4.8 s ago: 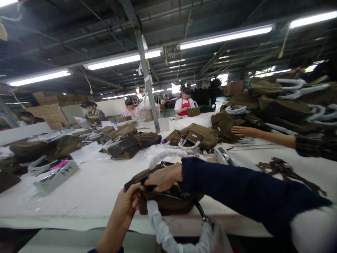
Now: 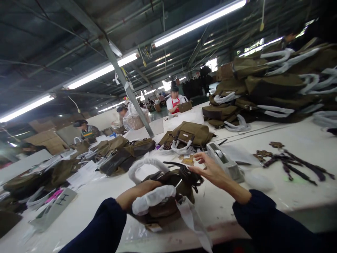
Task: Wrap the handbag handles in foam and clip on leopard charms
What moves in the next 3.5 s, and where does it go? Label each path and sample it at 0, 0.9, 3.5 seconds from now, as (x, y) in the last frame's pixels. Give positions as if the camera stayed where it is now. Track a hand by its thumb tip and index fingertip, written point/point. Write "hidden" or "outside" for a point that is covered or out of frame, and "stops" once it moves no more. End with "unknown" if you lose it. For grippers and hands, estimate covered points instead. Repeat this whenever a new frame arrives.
olive handbag with foam-wrapped handles: (164, 198) (155, 204) (149, 204)
right hand: (189, 170)/(191, 162) (146, 160)/(143, 157) (147, 197)/(143, 198)

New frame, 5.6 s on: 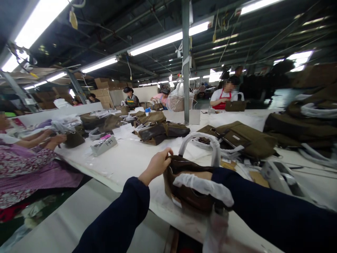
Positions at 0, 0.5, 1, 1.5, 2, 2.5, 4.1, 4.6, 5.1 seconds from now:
olive handbag with foam-wrapped handles: (194, 187) (198, 188) (196, 187) (191, 185) (197, 184) (204, 186) (222, 185) stops
large gray stuffing paper sheet: (76, 221) (76, 221) (76, 221) (76, 221) (76, 221) (76, 221) outside outside outside
left hand: (168, 160)/(172, 157) (171, 159)/(175, 154) (178, 160)/(180, 159) (221, 190)/(219, 187) (233, 180)/(229, 181) (217, 182)/(207, 188) (129, 242)/(132, 237) (122, 252)/outside outside

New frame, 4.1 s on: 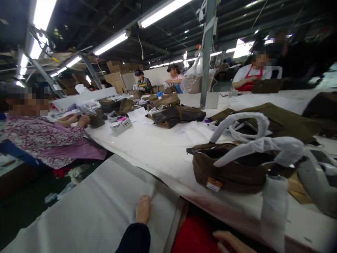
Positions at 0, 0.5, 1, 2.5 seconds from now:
large gray stuffing paper sheet: (100, 211) (96, 219) outside (93, 247)
left hand: (147, 203)/(150, 200) (143, 209)/(143, 212) (147, 238)/(146, 237) outside

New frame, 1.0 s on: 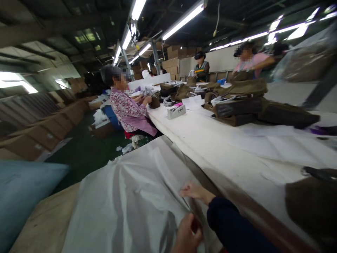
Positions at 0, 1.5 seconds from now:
large gray stuffing paper sheet: (134, 204) (144, 199)
left hand: (197, 231)/(197, 230) (120, 202)/(118, 205)

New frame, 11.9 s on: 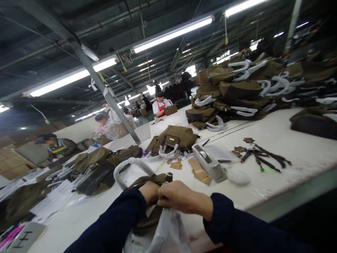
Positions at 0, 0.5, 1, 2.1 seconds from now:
olive handbag with foam-wrapped handles: (150, 207) (154, 201) (156, 197) (160, 200)
large gray stuffing paper sheet: (166, 232) (163, 207) (161, 191) (158, 198)
right hand: (160, 204)/(162, 201) (157, 192)/(157, 187) (162, 185)/(159, 182) (166, 182)/(166, 185)

